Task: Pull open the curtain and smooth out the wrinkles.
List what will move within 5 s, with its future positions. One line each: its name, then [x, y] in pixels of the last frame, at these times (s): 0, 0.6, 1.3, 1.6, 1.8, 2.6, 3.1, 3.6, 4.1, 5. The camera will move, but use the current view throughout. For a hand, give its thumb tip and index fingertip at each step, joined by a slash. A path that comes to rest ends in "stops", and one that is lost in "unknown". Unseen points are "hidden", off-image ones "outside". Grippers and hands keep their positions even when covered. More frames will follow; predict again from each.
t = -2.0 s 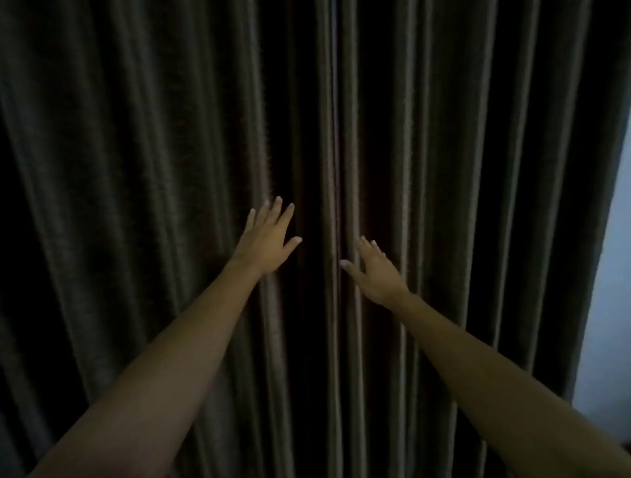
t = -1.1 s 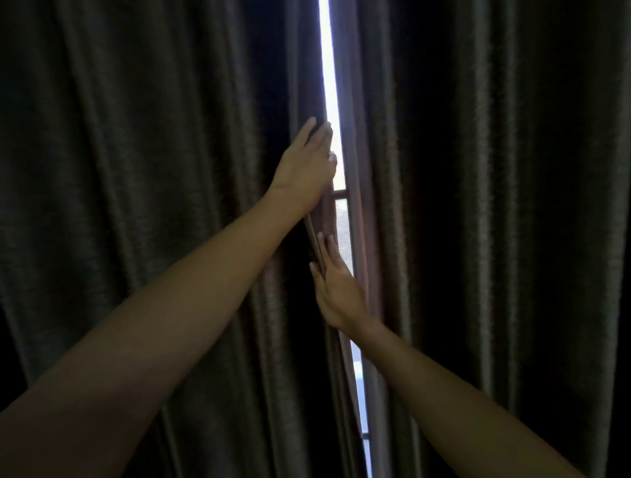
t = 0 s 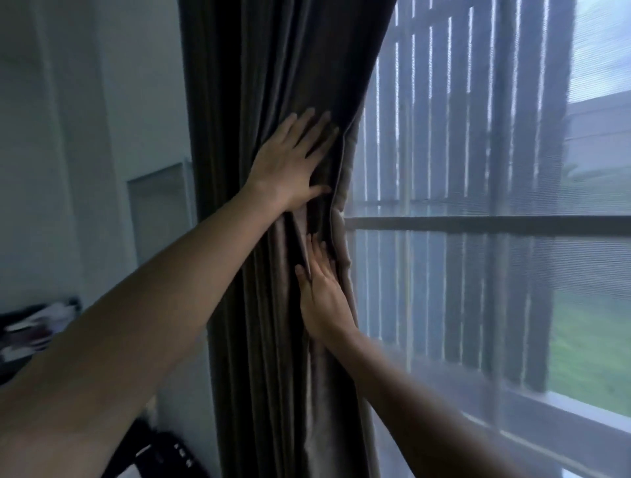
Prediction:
brown curtain panel: [278, 241] [209, 233] [215, 258] [229, 254] [229, 254] hidden hidden hidden hidden hidden
left hand: [329, 185]/[335, 125] [230, 198]/[226, 151] [259, 181]/[265, 153] [356, 157]/[357, 116] [468, 139]/[465, 82] unknown
right hand: [299, 265]/[310, 233] [212, 254]/[221, 231] [232, 280]/[249, 251] [348, 281]/[363, 248] [494, 314]/[507, 265] unknown

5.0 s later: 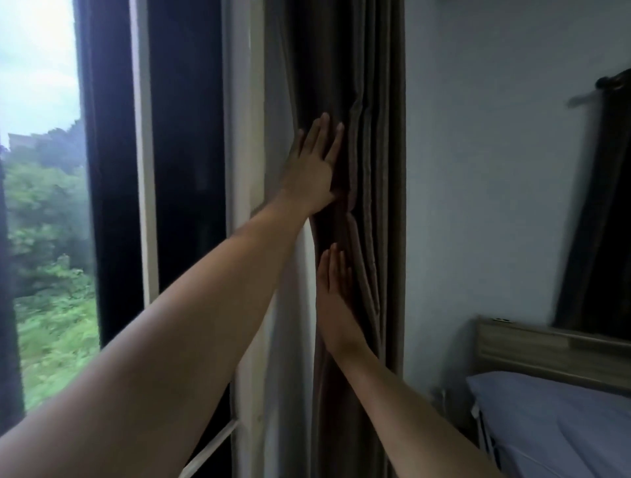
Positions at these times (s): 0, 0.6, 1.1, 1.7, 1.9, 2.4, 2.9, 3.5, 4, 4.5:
brown curtain panel: [357, 237] [349, 262] [313, 279] outside outside [277, 364] [304, 427] outside outside outside
left hand: [343, 192]/[338, 123] [334, 209]/[329, 129] [274, 179]/[304, 114] [42, 16]/outside unknown
right hand: [315, 296]/[329, 253] [310, 316]/[317, 273] [257, 383]/[270, 314] [428, 466]/[369, 380] [468, 357]/[438, 281] [392, 234]/[396, 190] [302, 314]/[337, 249] outside outside outside

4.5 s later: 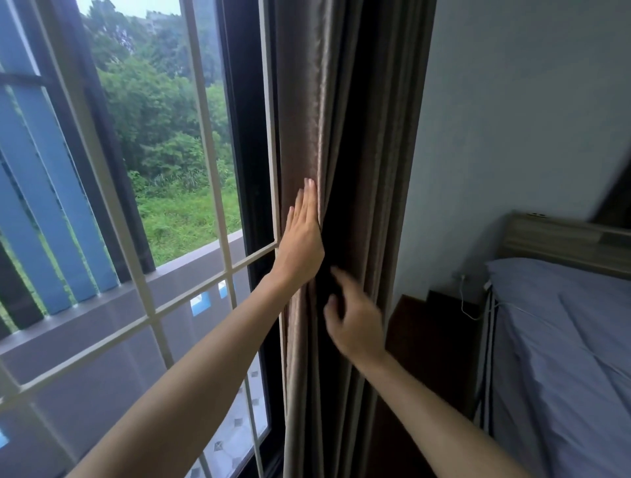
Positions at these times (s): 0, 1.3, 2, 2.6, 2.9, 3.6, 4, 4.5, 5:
brown curtain panel: [343, 232] [345, 253] [344, 240] [340, 234] [341, 238] [342, 236] [343, 233] [343, 238] [350, 241]
left hand: [304, 236]/[306, 182] [339, 223]/[301, 182] [295, 236]/[306, 175] [302, 227]/[308, 175] [325, 211]/[310, 175] [311, 224]/[306, 178] [324, 217]/[310, 178] [322, 219]/[312, 178] [336, 214]/[312, 179]
right hand: [330, 294]/[334, 264] [311, 340]/[311, 296] [373, 210]/[394, 185] [340, 295]/[348, 250] [326, 310]/[327, 265] [358, 268]/[353, 246] [375, 238]/[392, 213] [340, 285]/[349, 252] [328, 313]/[330, 268]

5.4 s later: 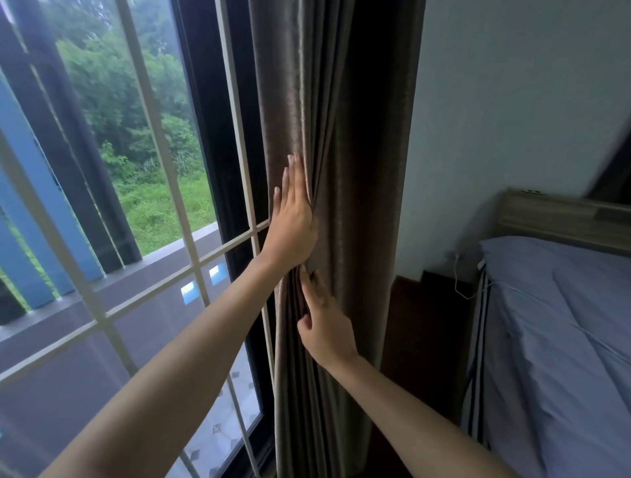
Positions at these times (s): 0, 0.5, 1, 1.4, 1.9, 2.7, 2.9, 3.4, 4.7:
brown curtain panel: [335, 232] [340, 221] [323, 226] [316, 228] [314, 227] [316, 235] [316, 235] [316, 233] [329, 227]
left hand: [301, 214]/[293, 159] [305, 214]/[297, 159] [313, 205]/[300, 158] [323, 198]/[304, 158] [322, 216]/[310, 157] [327, 215]/[314, 159] [328, 216]/[315, 160] [329, 219]/[315, 163] [324, 277]/[301, 252]
right hand: [302, 311]/[303, 267] [373, 202]/[409, 168] [334, 259]/[339, 231] [323, 291]/[327, 250] [308, 304]/[308, 261] [326, 291]/[328, 293] [329, 291]/[331, 287] [327, 298]/[328, 300] [347, 295]/[352, 282]

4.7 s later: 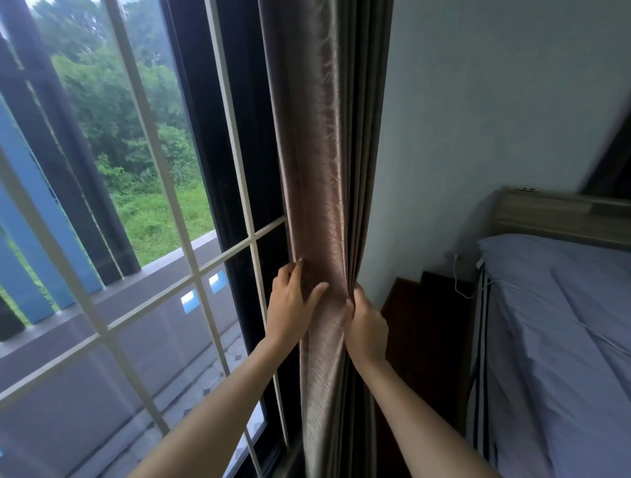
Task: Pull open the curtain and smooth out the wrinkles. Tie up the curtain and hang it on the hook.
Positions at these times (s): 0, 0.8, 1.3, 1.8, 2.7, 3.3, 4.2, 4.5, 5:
brown curtain panel: [327, 232] [325, 239] [311, 241] [296, 240] [300, 242] [312, 235] [312, 243] stops
brown fabric tieback: hidden hidden hidden hidden [338, 325] [357, 316] [320, 354] [316, 353] [300, 354]
left hand: [324, 282]/[300, 258] [350, 283]/[340, 278] [338, 278]/[327, 279] [319, 268]/[310, 271] [323, 264]/[311, 263] [332, 270]/[323, 271] [335, 275]/[325, 274] [339, 277]/[329, 273] [342, 276]/[325, 270]
right hand: [348, 299]/[352, 286] [329, 300]/[338, 305] [314, 294]/[317, 296] [325, 295]/[329, 293] [327, 308]/[328, 306] [339, 311]/[340, 308] [333, 311]/[333, 310] [322, 315]/[323, 293] [323, 313]/[318, 309]

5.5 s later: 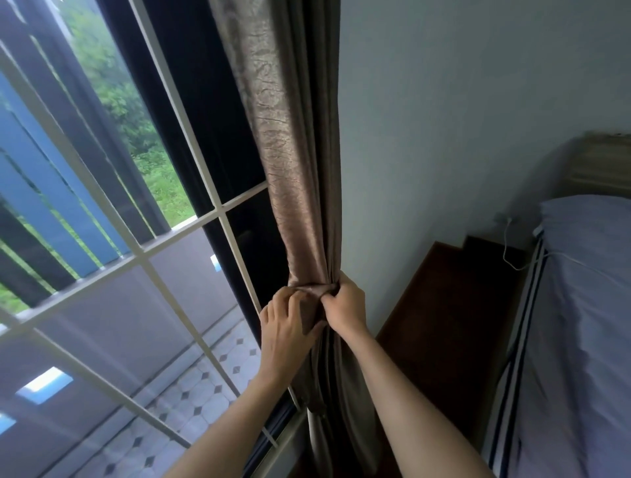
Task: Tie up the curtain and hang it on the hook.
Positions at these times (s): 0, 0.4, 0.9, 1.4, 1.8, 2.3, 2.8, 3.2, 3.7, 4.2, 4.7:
brown curtain panel: [309, 222] [306, 215] [311, 217] [327, 215] [325, 215] [317, 214] [320, 216] [315, 215] [308, 217] [308, 230] [304, 237]
brown fabric tieback: [308, 307] [297, 281] [297, 271] [324, 280] [323, 281] [328, 289] [346, 274] [355, 266] [342, 299] [335, 318] [330, 323]
left hand: [321, 325]/[304, 297] [280, 279]/[284, 280] [300, 282]/[297, 275] [346, 290]/[322, 261] [339, 285]/[329, 269] [329, 291]/[326, 278] [330, 298]/[325, 290] [328, 301]/[323, 281] [325, 301]/[310, 276] [332, 305]/[319, 317] [320, 308]/[308, 314]
right hand: [325, 292]/[322, 273] [306, 285]/[317, 276] [320, 284]/[326, 274] [349, 297]/[347, 282] [344, 284]/[338, 278] [329, 269]/[328, 276] [346, 256]/[341, 256] [376, 260]/[374, 251] [345, 314]/[349, 299] [326, 345]/[333, 312] [349, 297]/[338, 310]

